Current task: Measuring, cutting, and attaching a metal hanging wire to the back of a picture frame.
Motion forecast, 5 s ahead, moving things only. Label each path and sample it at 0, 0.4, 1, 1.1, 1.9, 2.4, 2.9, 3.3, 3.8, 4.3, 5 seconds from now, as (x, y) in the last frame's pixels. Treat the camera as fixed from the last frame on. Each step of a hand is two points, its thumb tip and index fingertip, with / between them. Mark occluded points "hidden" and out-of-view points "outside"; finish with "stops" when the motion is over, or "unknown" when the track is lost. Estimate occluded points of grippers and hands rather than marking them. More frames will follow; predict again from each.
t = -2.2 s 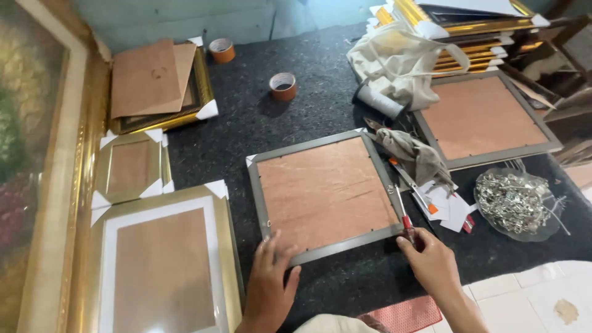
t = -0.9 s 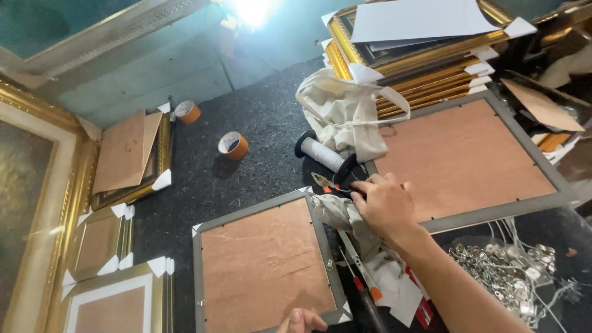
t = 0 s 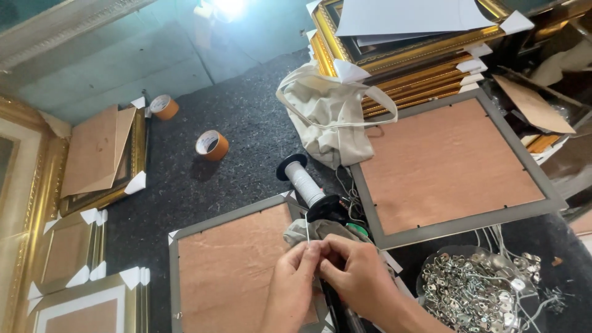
black spool of white wire: (304, 183) (318, 181) (311, 177) (315, 174) (319, 176) (308, 213) (291, 243) (283, 259) (278, 292) outside outside
length of white hanging wire: (308, 233) (305, 215) (274, 206) (276, 204) (268, 196) (229, 222) (176, 254) (221, 307) (236, 294) outside (179, 303)
left hand: (314, 243)/(327, 252) (302, 226)/(322, 231) (246, 237)/(267, 232) (253, 235)/(275, 231) (187, 251)/(202, 241) (116, 286)/(126, 278) (31, 330)/(36, 319) (99, 319)/(122, 301) outside (110, 321)/(132, 310) (172, 297)/(167, 294)
right hand: (320, 257)/(325, 266) (323, 211)/(298, 217) (321, 176)/(296, 178) (329, 170)/(298, 174) (355, 151)/(326, 150) (359, 157)/(349, 148) (361, 168)/(346, 160) (363, 255)/(354, 263) (360, 234)/(348, 236) (221, 233)/(227, 274) (198, 320)/outside

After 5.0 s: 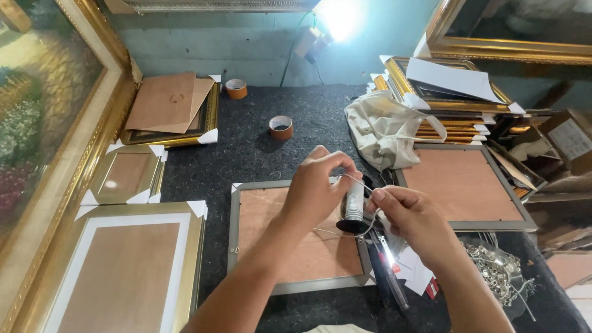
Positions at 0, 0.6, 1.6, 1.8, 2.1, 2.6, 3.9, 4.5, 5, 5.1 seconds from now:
black spool of white wire: (354, 202) (356, 214) (353, 228) (376, 245) (361, 185) (309, 149) stops
length of white hanging wire: (359, 182) (361, 180) (298, 144) (283, 147) (271, 151) (265, 201) (255, 209) (250, 209) stops
black-handled scissors: hidden hidden hidden hidden hidden hidden (371, 175) (346, 212) (331, 218) (326, 217)
left hand: (352, 179)/(353, 175) (355, 175)/(355, 177) (228, 146)/(234, 149) (195, 139)/(203, 143) (120, 155)/(135, 166) (180, 194)/(143, 200) (288, 200)/(299, 205) (290, 200)/(293, 203) (277, 192)/(283, 200) (275, 192)/(281, 200)
right hand: (377, 191)/(369, 213) (355, 184)/(346, 180) (365, 141)/(360, 144) (362, 151)/(360, 153) (375, 146)/(376, 147) (359, 172)/(358, 170) (371, 166)/(371, 161) (340, 210)/(336, 206) (333, 222)/(317, 215) (333, 229)/(314, 212)

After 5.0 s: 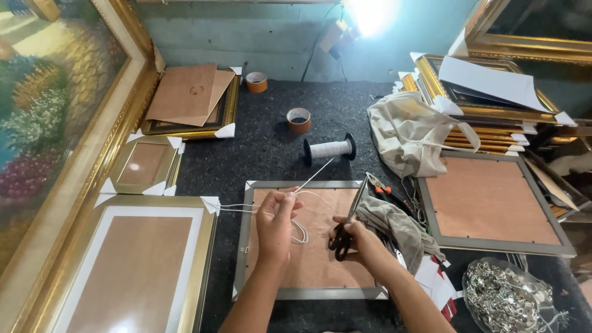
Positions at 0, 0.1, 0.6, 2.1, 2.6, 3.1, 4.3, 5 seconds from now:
length of white hanging wire: (259, 209) (259, 209) (257, 210) (286, 227) (285, 228) stops
black-handled scissors: (347, 225) (342, 223) (330, 227) (318, 182) (316, 182) (316, 189) (328, 197) (365, 201)
left hand: (292, 194)/(297, 203) (290, 194)/(295, 203) (285, 195)/(292, 200) (277, 200)/(280, 208) (272, 203)/(273, 212) (268, 207)/(270, 216) (270, 209)/(271, 217) (266, 195)/(270, 199)
right hand: (349, 229)/(332, 219) (348, 237)/(329, 216) (347, 231)/(319, 236) (334, 180)/(311, 190) (329, 182)/(308, 191) (324, 187)/(310, 194) (338, 201)/(316, 200) (356, 218)/(369, 209)

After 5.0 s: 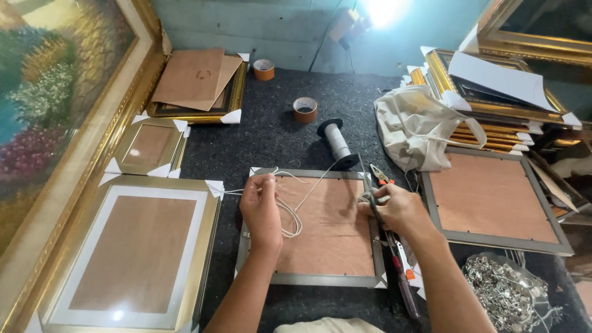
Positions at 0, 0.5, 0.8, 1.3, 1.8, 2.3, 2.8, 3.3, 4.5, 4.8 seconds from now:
length of white hanging wire: (288, 215) (269, 198) (276, 199) (286, 203) (292, 208) (288, 208) (278, 208) (249, 199) (267, 204) (265, 203)
black-handled scissors: (369, 192) (411, 218) (398, 215) stops
left hand: (273, 180)/(277, 183) (314, 187)/(312, 183) (329, 194)/(325, 190) (344, 207)/(343, 207) (359, 240)/(357, 243) (354, 222)/(354, 211) (334, 236)/(342, 232) (241, 229)/(243, 226) (232, 237)/(235, 235) (229, 236)/(234, 234)
right hand: (360, 208)/(373, 200) (397, 231)/(408, 223) (400, 234)/(394, 224) (372, 210)/(356, 208) (376, 209)/(361, 208) (371, 226)/(357, 238) (338, 235)/(332, 253) (266, 230)/(269, 236) (244, 238)/(249, 239) (243, 238)/(247, 238)

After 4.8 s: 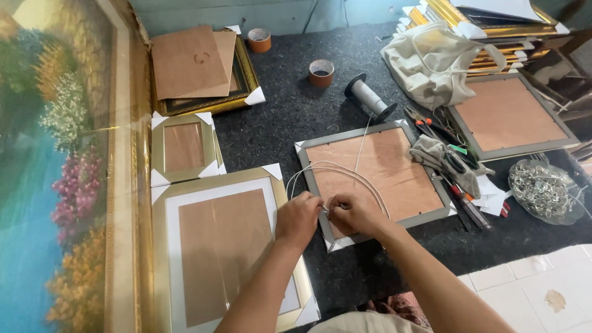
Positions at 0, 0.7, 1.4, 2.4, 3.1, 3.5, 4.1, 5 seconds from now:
length of white hanging wire: (340, 168) (340, 168) (339, 168) (414, 187) (430, 183) (426, 190) (414, 179) (474, 134)
left hand: (318, 209)/(322, 206) (321, 210)/(322, 205) (318, 197)/(315, 200) (470, 147)/(470, 151) (484, 167)/(474, 161) (480, 170)/(469, 162) (369, 209)/(358, 199) (350, 220)/(326, 211)
right hand: (328, 208)/(328, 207) (327, 209)/(327, 203) (331, 222)/(333, 214) (457, 158)/(465, 170) (472, 157)/(477, 165) (467, 170)/(450, 167) (458, 146)/(451, 151) outside

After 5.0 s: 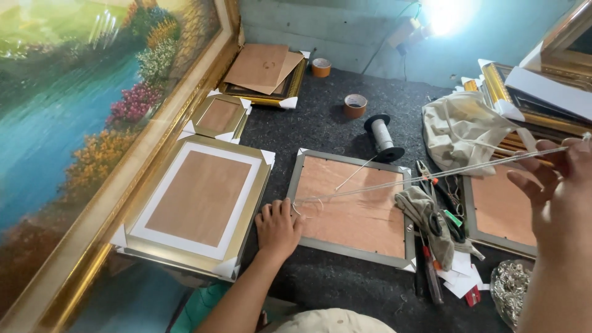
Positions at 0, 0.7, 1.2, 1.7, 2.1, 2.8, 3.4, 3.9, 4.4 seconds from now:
length of white hanging wire: (426, 177) hidden hidden (450, 257) (383, 279) (369, 267) (372, 271) (372, 265) (373, 266)
left hand: (302, 217)/(288, 202) (307, 213)/(300, 195) (297, 207)/(300, 207) (301, 196)/(306, 184) (399, 228)/(403, 225) (408, 224)/(410, 224) (409, 221)/(408, 221) (405, 222)/(404, 218) (405, 219)/(404, 215)

